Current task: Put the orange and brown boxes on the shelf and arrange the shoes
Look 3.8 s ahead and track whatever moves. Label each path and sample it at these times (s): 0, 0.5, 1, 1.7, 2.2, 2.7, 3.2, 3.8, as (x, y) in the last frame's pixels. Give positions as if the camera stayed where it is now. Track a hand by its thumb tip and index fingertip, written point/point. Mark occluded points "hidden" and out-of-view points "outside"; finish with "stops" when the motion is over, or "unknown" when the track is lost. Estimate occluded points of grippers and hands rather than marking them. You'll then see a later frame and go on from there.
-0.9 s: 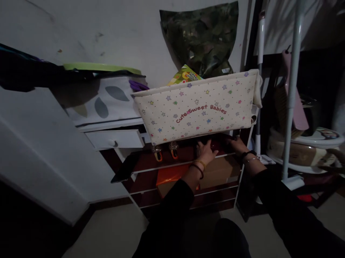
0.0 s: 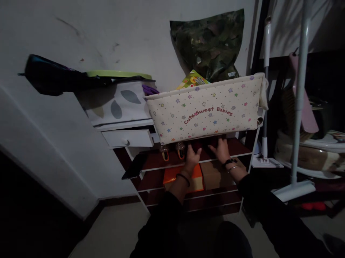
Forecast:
small sparkly shoe with gold heel: (164, 153) (164, 153) (164, 153) (164, 153) (153, 155) stops
small sparkly shoe with gold heel: (181, 150) (181, 150) (181, 150) (181, 150) (181, 150) (175, 151) (164, 149) (165, 149)
dark red shoe: (205, 144) (198, 145) (196, 147) (192, 150) stops
dark red shoe: (213, 143) (211, 145) (211, 146) (207, 148) (207, 148) (207, 148) hidden hidden
right hand: (209, 145)/(214, 134) (208, 150)/(211, 138) (208, 150)/(213, 138) (227, 238)/(224, 229) unknown

